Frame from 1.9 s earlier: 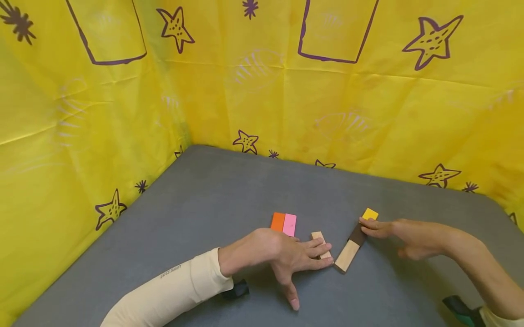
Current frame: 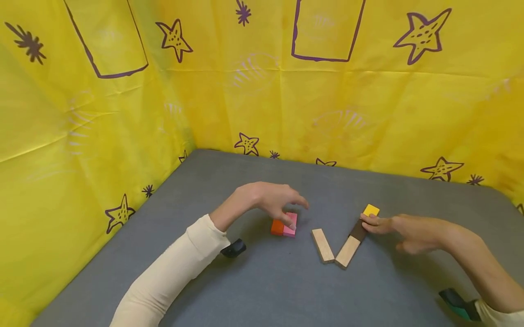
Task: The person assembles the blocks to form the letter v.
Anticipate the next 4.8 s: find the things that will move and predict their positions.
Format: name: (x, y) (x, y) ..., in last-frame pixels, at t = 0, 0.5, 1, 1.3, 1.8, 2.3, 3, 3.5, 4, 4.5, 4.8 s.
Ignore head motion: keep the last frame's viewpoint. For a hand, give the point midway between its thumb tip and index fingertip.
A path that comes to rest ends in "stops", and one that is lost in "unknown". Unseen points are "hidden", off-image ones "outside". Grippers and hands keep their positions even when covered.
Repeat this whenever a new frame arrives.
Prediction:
pink block: (291, 223) (290, 224) (292, 225) (298, 217) (313, 201) (315, 207) (315, 217) stops
left hand: (300, 219) (293, 232) (294, 232) (300, 224) (316, 208) (318, 213) (317, 223) (313, 226) stops

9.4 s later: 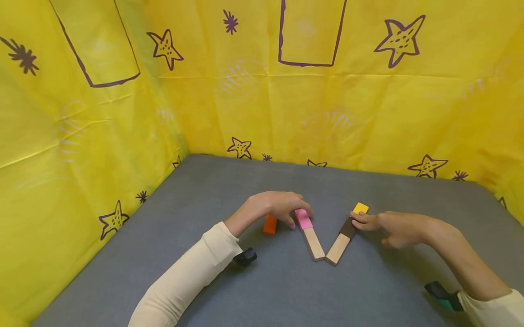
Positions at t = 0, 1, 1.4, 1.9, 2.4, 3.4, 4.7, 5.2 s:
orange block: (270, 224) (270, 224) (270, 224) (271, 224) (272, 223) (296, 197) stops
left hand: (301, 226) (287, 219) (276, 225) (270, 232) (272, 231) (295, 204) stops

